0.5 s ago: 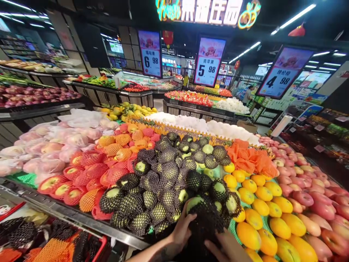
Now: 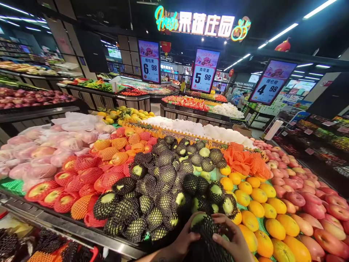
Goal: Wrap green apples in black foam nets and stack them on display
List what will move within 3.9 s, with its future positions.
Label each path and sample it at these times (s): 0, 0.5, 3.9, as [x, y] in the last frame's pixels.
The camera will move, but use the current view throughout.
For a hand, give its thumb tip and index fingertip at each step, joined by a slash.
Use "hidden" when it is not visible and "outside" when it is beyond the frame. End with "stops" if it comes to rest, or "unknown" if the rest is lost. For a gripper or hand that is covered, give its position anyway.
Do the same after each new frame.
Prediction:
black foam net: [207, 234] [209, 240] [232, 173]
green apple: [201, 223] [202, 228] [232, 173]
left hand: [200, 238]/[206, 214] [199, 242]/[210, 227] [196, 228]/[193, 202]
right hand: [214, 232]/[214, 224] [221, 229]/[220, 232] [231, 171]/[233, 168]

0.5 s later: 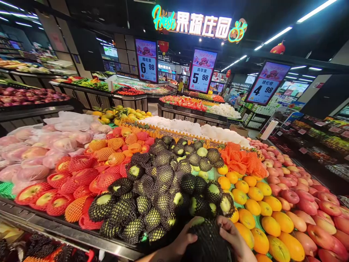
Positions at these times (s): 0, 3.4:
black foam net: [207, 239] [229, 173]
green apple: [200, 227] [229, 173]
left hand: [197, 240]/[208, 226] [194, 228]/[191, 201]
right hand: [219, 227]/[217, 231] [228, 170]/[231, 167]

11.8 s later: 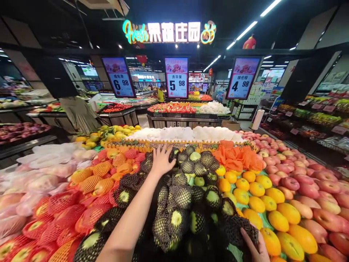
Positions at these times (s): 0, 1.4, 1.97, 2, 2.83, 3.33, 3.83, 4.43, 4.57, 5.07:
black foam net: [239, 233] [212, 230] [228, 225] [231, 223] [225, 198] [232, 184] [202, 178] [220, 224] [218, 231] [217, 229]
green apple: hidden [199, 181] [199, 181] [199, 181] [206, 180] [210, 180] [181, 171] [194, 206] [203, 220] [201, 226]
left hand: [176, 162]/[175, 151] [204, 219]/[202, 224] [206, 202]/[208, 204] [204, 195]/[207, 197] [209, 202]/[210, 190] [214, 183]/[209, 176] [176, 168]/[182, 166] [185, 204]/[199, 203] [198, 223]/[204, 212] [213, 245]/[206, 216]
right hand: [241, 227]/[241, 220] [225, 224]/[226, 228] [224, 213]/[217, 204] [225, 210]/[220, 199] [220, 198]/[218, 189] [225, 180]/[226, 180] [196, 181]/[200, 179] [207, 235]/[204, 199] [203, 242]/[202, 203] [208, 243]/[198, 218]

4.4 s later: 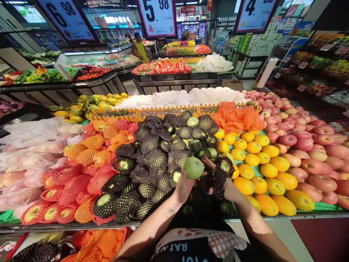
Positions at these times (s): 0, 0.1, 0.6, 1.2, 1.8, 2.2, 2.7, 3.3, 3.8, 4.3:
black foam net: [219, 180] [217, 186] [216, 183] [216, 195] [213, 189] [204, 185] [209, 199] [204, 195] [185, 140] [153, 140]
green apple: [193, 167] [202, 178] [201, 183] [202, 184] [208, 191] [204, 188] [209, 199] [207, 195] [185, 140] [153, 139]
left hand: [183, 168]/[199, 164] [197, 182]/[204, 171] [212, 197]/[206, 174] [209, 201]/[207, 174] [206, 201]/[210, 181] [199, 189]/[201, 178] [201, 196]/[197, 194] [208, 212]/[210, 178] [189, 149]/[184, 133] [163, 140]/[143, 133]
right hand: [207, 191]/[203, 161] [202, 196]/[201, 165] [207, 194]/[198, 177] [213, 197]/[214, 185] [218, 175]/[217, 177] [212, 185]/[205, 179] [208, 211]/[208, 191] [213, 190]/[207, 183] [199, 129]/[197, 127] [174, 144]/[176, 138]

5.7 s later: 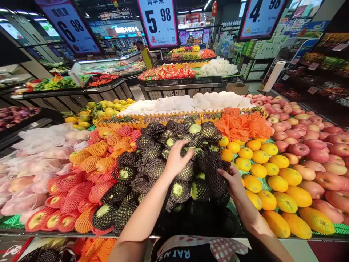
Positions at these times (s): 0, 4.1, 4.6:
black foam net: [216, 177] [233, 185] hidden
left hand: [192, 150]/[190, 142] [220, 169]/[212, 152] [217, 179]/[225, 173]
right hand: [217, 170]/[219, 167] [226, 185]/[225, 178] unknown

